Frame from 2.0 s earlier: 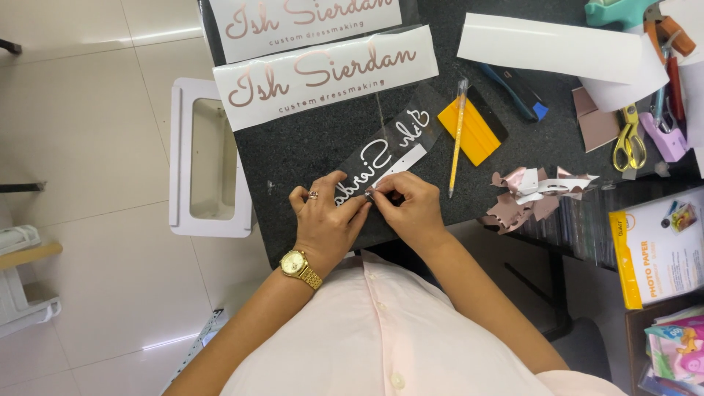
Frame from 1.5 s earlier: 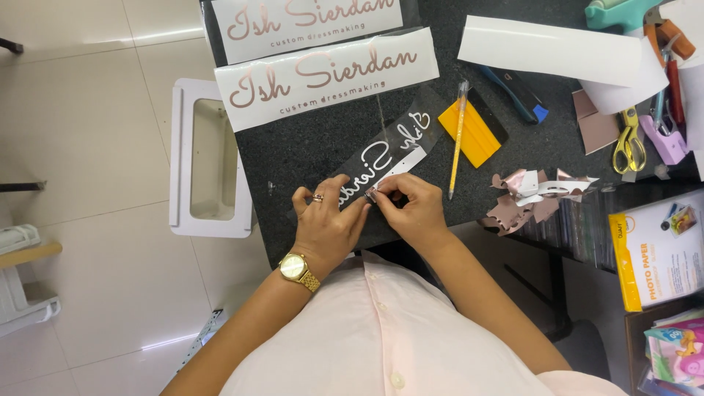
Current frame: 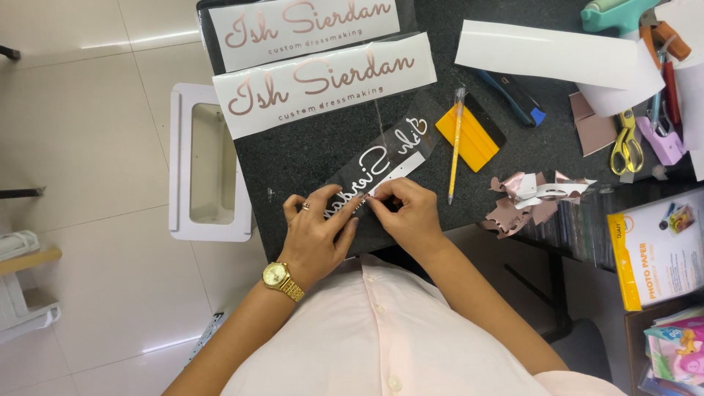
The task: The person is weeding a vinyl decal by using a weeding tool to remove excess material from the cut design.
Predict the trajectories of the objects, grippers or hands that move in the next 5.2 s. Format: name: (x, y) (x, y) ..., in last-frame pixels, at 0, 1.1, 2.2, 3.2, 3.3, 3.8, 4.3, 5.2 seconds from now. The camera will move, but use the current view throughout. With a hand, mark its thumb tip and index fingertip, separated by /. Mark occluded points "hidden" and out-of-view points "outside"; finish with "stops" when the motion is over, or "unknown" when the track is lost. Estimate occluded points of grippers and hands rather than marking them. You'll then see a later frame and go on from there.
yellow weeding pen: (455, 145) (455, 145) (455, 145) (412, 197) (423, 198) (418, 184) stops
left hand: (354, 219)/(361, 200) (354, 213)/(358, 166) (334, 208)/(337, 177) (332, 200)/(335, 196) (331, 202)/(334, 197) (332, 198)/(336, 195) stops
right hand: (372, 200)/(376, 198) (372, 205)/(369, 201) (356, 222)/(373, 197) (364, 200)/(380, 191) (377, 185)/(388, 181) (351, 192)/(353, 189) stops

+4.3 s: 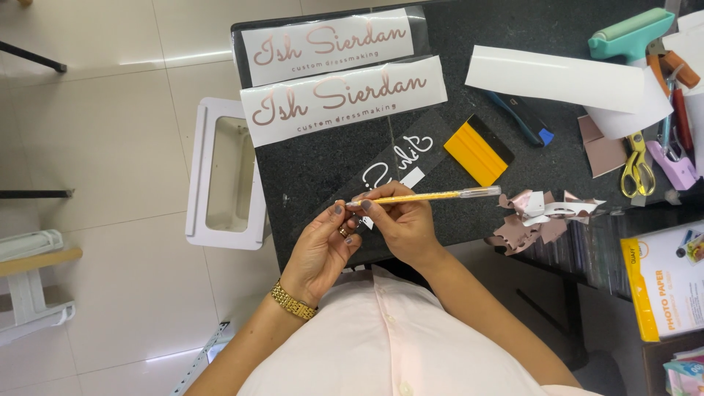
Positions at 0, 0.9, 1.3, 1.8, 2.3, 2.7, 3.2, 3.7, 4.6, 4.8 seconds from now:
yellow weeding pen: (424, 197) (423, 196) (422, 195) (423, 192) (423, 191) (427, 183) (425, 190) (417, 205) stops
left hand: (344, 205)/(347, 203) (345, 204)/(349, 204) (345, 203)/(349, 203) (345, 204)/(348, 201) (344, 205)/(348, 201) (340, 216)/(333, 210) (359, 224)/(350, 207) (373, 225)/(349, 202) stops
right hand: (360, 202)/(364, 200) (359, 203)/(362, 200) (359, 202)/(363, 200) (361, 199)/(363, 198) (361, 201)/(364, 199) (370, 203)/(373, 197) (372, 203)/(376, 196) (369, 218)/(369, 211) stops

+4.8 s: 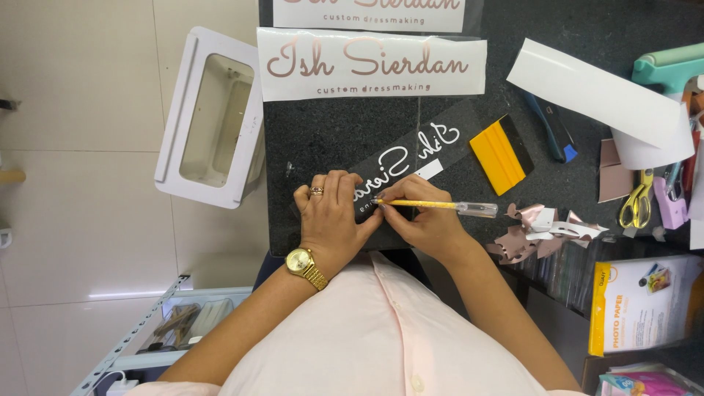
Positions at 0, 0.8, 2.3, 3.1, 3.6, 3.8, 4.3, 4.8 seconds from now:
yellow weeding pen: (435, 205) (457, 186) (392, 183) (389, 185) (386, 189) (386, 195) (379, 196) (379, 198)
left hand: (378, 212)/(361, 183) (382, 210)/(361, 184) (371, 210)/(361, 186) (370, 212)/(363, 192) (367, 210)/(359, 189) (368, 209)/(354, 189) (370, 209)/(348, 188) (283, 169)/(285, 158)
right hand: (381, 205)/(381, 199) (392, 190)/(400, 185) (387, 201)/(394, 200) (389, 197)/(395, 196) (380, 210)/(389, 195) (378, 210)/(387, 191) (388, 202)/(388, 199) (387, 202)/(390, 198)

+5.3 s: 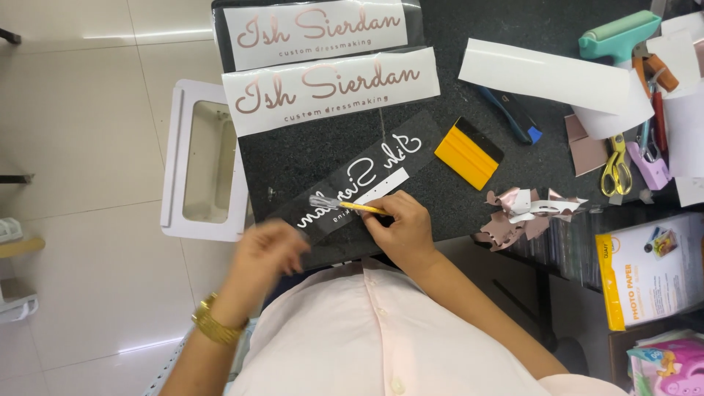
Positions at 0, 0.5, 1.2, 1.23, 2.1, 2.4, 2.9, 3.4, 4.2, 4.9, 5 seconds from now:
clear vinyl decal sheet with mirrored white lettering: (352, 183) (347, 174) (332, 171) (331, 170) (336, 167) (336, 166) (340, 166) (338, 164) (336, 167) (326, 169) (326, 168)
yellow weeding pen: (359, 207) (351, 184) (335, 168) (335, 166) (342, 154) (344, 152) (347, 152) (350, 155) (356, 163) (386, 156) (386, 155)
left hand: (300, 242)/(305, 244) (340, 222)/(338, 210) (319, 195)/(317, 197) (319, 195)/(316, 197) (328, 189)/(316, 187) (329, 190)/(315, 185) (328, 189)/(314, 184) (321, 188)/(301, 201) (323, 193)/(306, 183) stops
right hand: (364, 211)/(367, 209) (341, 209)/(347, 200) (324, 194)/(329, 180) (324, 194)/(329, 179) (330, 182)/(336, 168) (333, 179)/(339, 166) (336, 178)/(344, 167) (339, 180)/(351, 169) (330, 198)/(346, 189) (341, 170)/(348, 166) (340, 169)/(346, 165)

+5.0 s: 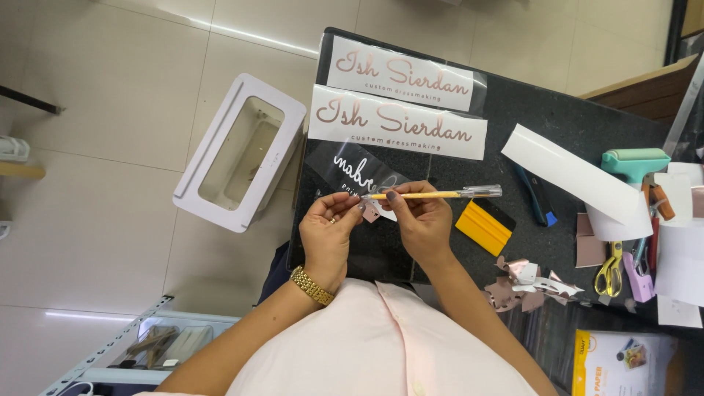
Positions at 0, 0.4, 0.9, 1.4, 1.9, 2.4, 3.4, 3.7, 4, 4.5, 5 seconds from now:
yellow weeding pen: (432, 195) (431, 191) (423, 191) (430, 190) (426, 189) (429, 185) (428, 180) (432, 175) (431, 176) (431, 179) (427, 181)
left hand: (365, 206)/(348, 195) (365, 203)/(348, 193) (366, 204)/(350, 192) (358, 200)/(349, 191) stops
right hand: (389, 194)/(394, 192) (389, 191)/(394, 190) (388, 191)/(390, 190) (391, 189)/(395, 187) (388, 188)/(391, 187) (390, 184)/(393, 184) (390, 180)/(392, 180) (395, 175)/(396, 178) (392, 176)/(394, 178) (389, 179)/(392, 181) (390, 181)/(391, 183)

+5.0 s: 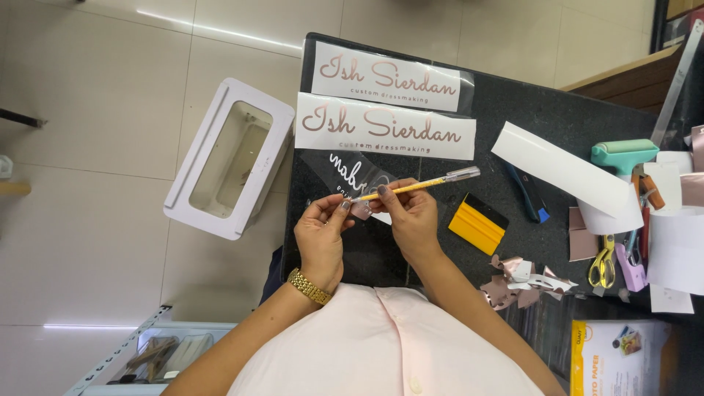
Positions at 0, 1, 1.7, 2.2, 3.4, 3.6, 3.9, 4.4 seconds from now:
yellow weeding pen: (417, 186) (419, 190) (420, 192) (418, 191) (541, 301) (516, 306) (459, 233) (411, 201)
left hand: (348, 204)/(342, 196) (348, 209)/(344, 200) (351, 211)/(346, 201) (352, 211)/(345, 202) (348, 214)/(341, 201) (348, 212)/(341, 199) (350, 213)/(342, 199) (328, 214)/(335, 204)
right hand: (380, 188)/(381, 189) (381, 191)/(384, 192) (378, 195)/(381, 196) (379, 194)/(380, 195) (524, 278)/(527, 278) (494, 275)/(497, 276) (438, 241)/(425, 241) (403, 223)/(410, 203)

